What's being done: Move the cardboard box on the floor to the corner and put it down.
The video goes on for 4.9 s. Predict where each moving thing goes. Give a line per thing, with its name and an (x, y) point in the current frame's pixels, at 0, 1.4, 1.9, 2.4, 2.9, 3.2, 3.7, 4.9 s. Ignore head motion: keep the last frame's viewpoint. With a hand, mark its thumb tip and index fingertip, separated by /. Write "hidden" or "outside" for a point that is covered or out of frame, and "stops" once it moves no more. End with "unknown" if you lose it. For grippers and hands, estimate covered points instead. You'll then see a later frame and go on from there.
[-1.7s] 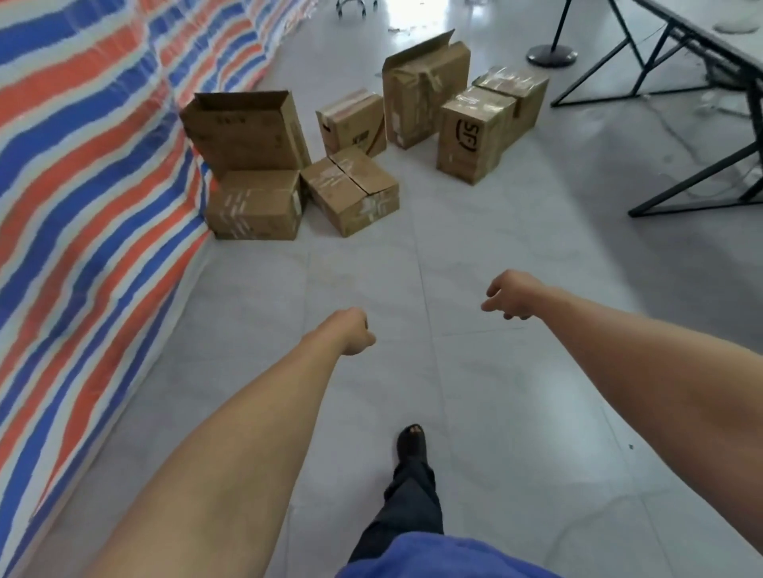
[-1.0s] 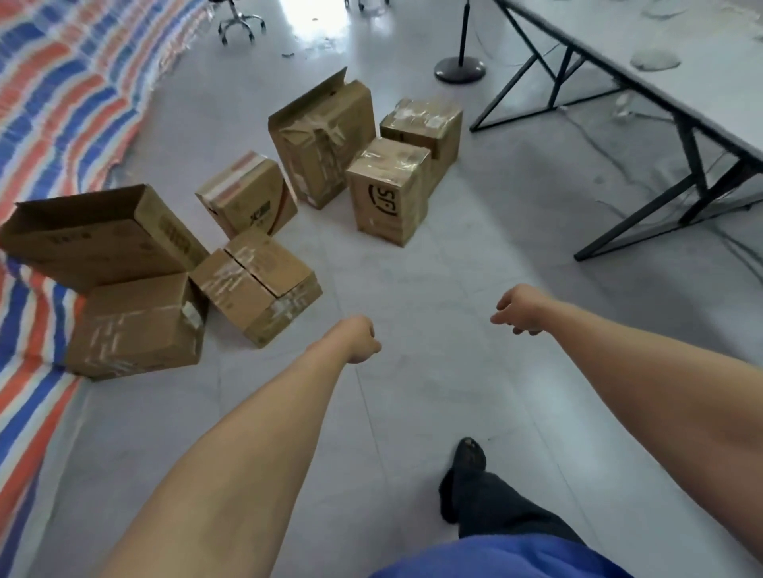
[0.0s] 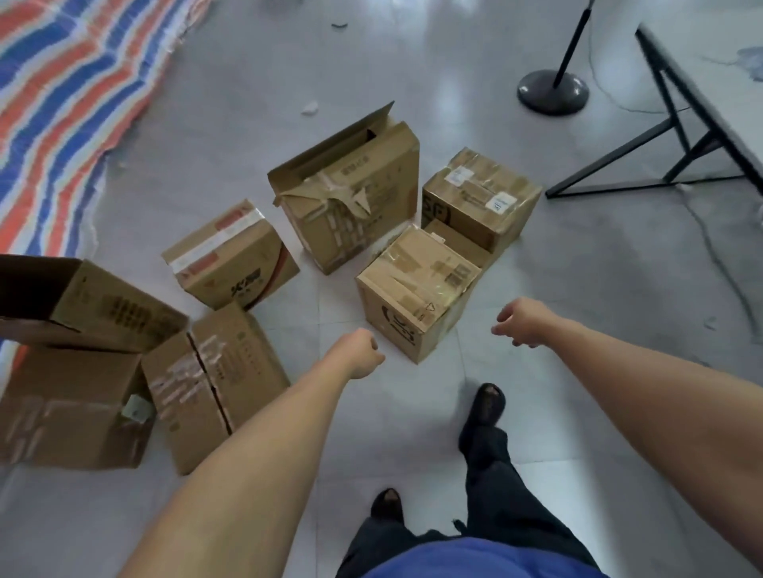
cardboard box with SF logo and QR codes: (417, 290) (431, 297) (422, 298) (376, 335) outside outside outside hidden
left hand: (381, 356)/(372, 355) (379, 270)/(376, 282) (364, 301)/(368, 311) (333, 401)/(349, 410) outside unknown
right hand: (491, 329)/(499, 324) (464, 273)/(468, 303) (458, 267)/(465, 279) (401, 259)/(416, 271) (212, 498)/(254, 484) outside unknown

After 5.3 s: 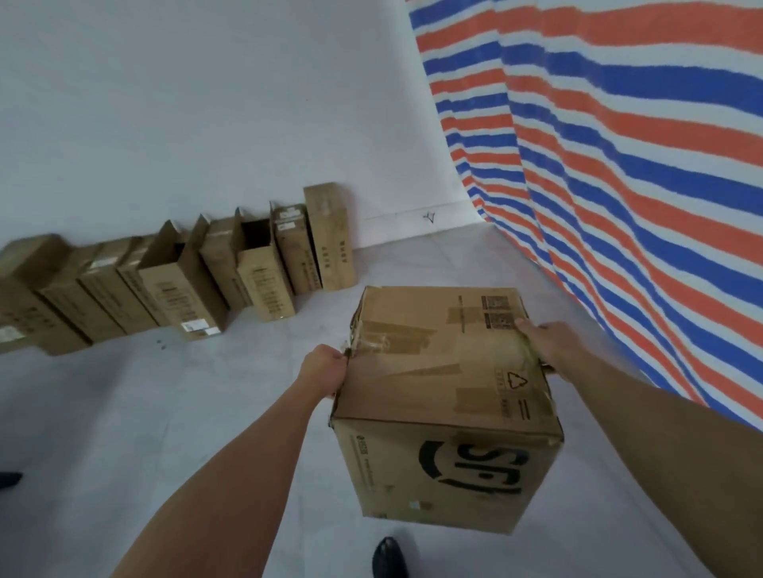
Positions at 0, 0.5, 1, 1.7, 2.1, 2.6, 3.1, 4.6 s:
cardboard box with SF logo and QR codes: (446, 399) (395, 232) (401, 175) (378, 138) (379, 149) (371, 186) (363, 207) (360, 164)
left hand: (339, 360)/(341, 378) (334, 244)/(335, 251) (354, 195)/(356, 202) (349, 167)/(353, 171) (354, 174)/(357, 176) (361, 193)/(352, 208) (351, 221)/(342, 224) (407, 158)/(411, 161)
right hand: (515, 317)/(525, 340) (455, 218)/(462, 235) (433, 170)/(441, 184) (406, 144)/(411, 153) (397, 156)/(401, 161) (384, 191)/(389, 193) (375, 209)/(378, 210) (423, 173)/(432, 177)

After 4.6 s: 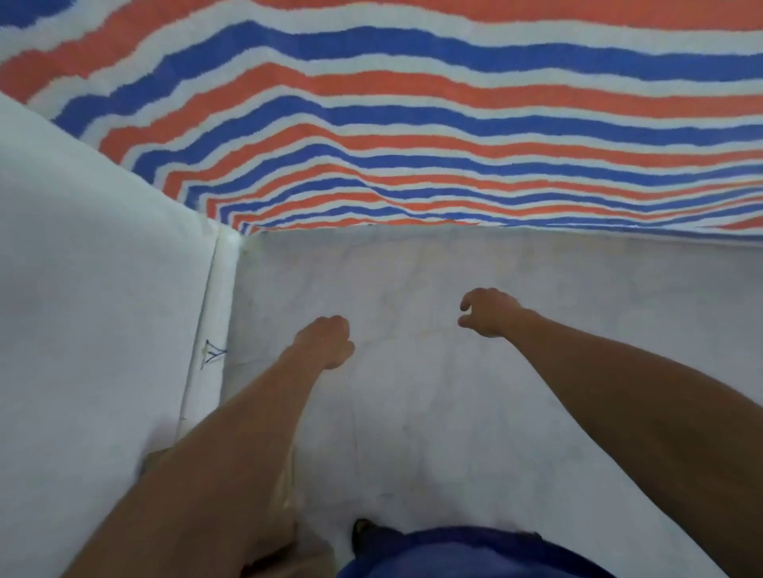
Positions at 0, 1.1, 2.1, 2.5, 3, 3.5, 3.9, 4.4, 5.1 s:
left hand: (348, 343)/(343, 337) outside outside outside outside outside outside outside outside
right hand: (457, 321)/(462, 309) outside outside outside outside outside outside outside outside

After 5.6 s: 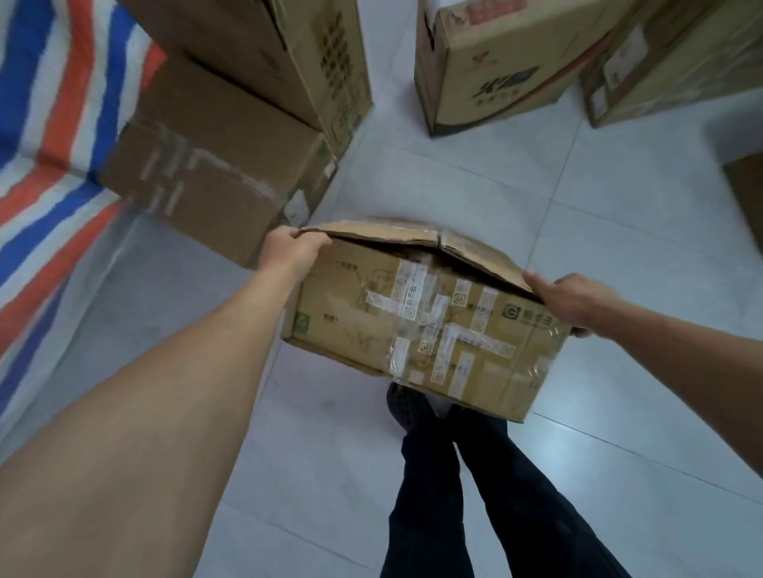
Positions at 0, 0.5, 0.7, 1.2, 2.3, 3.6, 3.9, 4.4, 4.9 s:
cardboard box with split seam and white tape strips: (423, 322) (433, 349) (423, 358) (414, 400) outside hidden hidden hidden hidden
left hand: (329, 233)/(310, 233) (344, 321)/(291, 299) (337, 366)/(280, 357) (345, 444)/(289, 438) unknown
right hand: (525, 269)/(551, 311) (459, 291)/(475, 312) (468, 316)/(478, 320) (474, 356)/(477, 347) unknown

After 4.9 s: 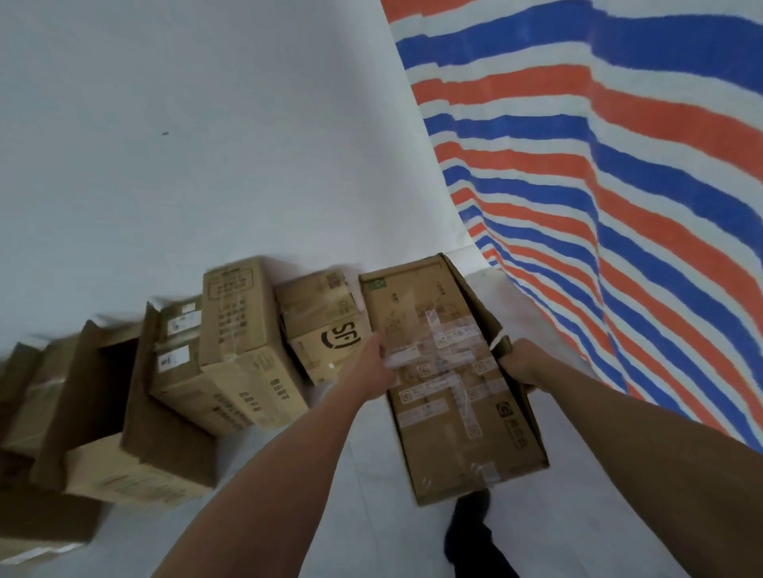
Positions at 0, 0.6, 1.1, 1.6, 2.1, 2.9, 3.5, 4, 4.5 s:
cardboard box with split seam and white tape strips: (451, 375) (402, 244) (370, 237) (367, 260) (368, 242) (355, 222) hidden hidden hidden
left hand: (391, 373)/(384, 357) (375, 264)/(369, 261) (351, 258)/(351, 260) (352, 280)/(351, 283) (356, 270)/(354, 274) (422, 252)/(426, 255) (664, 487)/(683, 485) unknown
right hand: (496, 360)/(501, 372) (437, 256)/(443, 264) (412, 267)/(412, 271) (404, 280)/(405, 283) (401, 269)/(406, 275) (461, 295)/(463, 304) outside unknown

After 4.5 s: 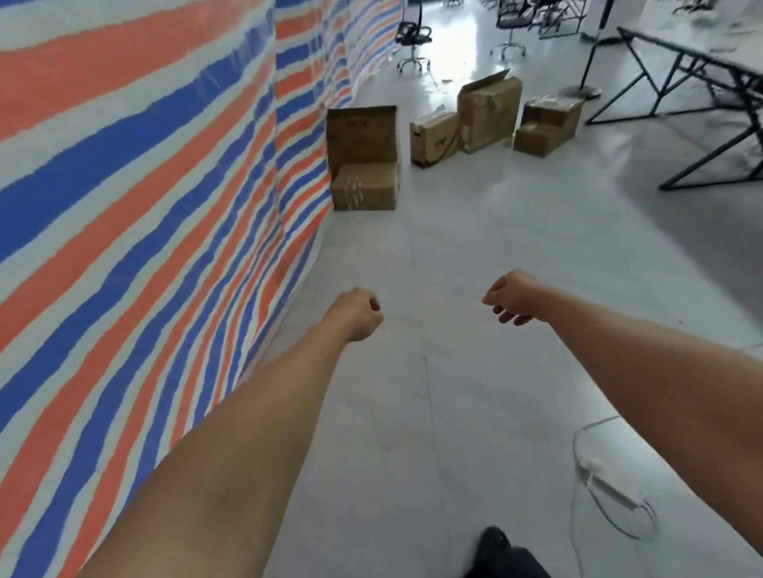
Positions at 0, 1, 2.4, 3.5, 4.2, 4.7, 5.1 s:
brown cardboard box with white shipping label: (365, 186) (365, 186) (365, 186) (370, 187) (376, 161) (392, 159) (390, 159)
left hand: (378, 312)/(376, 315) (412, 142)/(409, 147) (374, 102)/(375, 103) (384, 183)/(384, 190) (368, 154)/(373, 161) (370, 147)/(359, 153) (387, 148)/(379, 157)
right hand: (486, 301)/(489, 303) (472, 135)/(474, 140) (403, 89)/(405, 92) (392, 165)/(395, 164) (386, 138)/(394, 141) (390, 135)/(402, 138) (383, 141)/(386, 145)

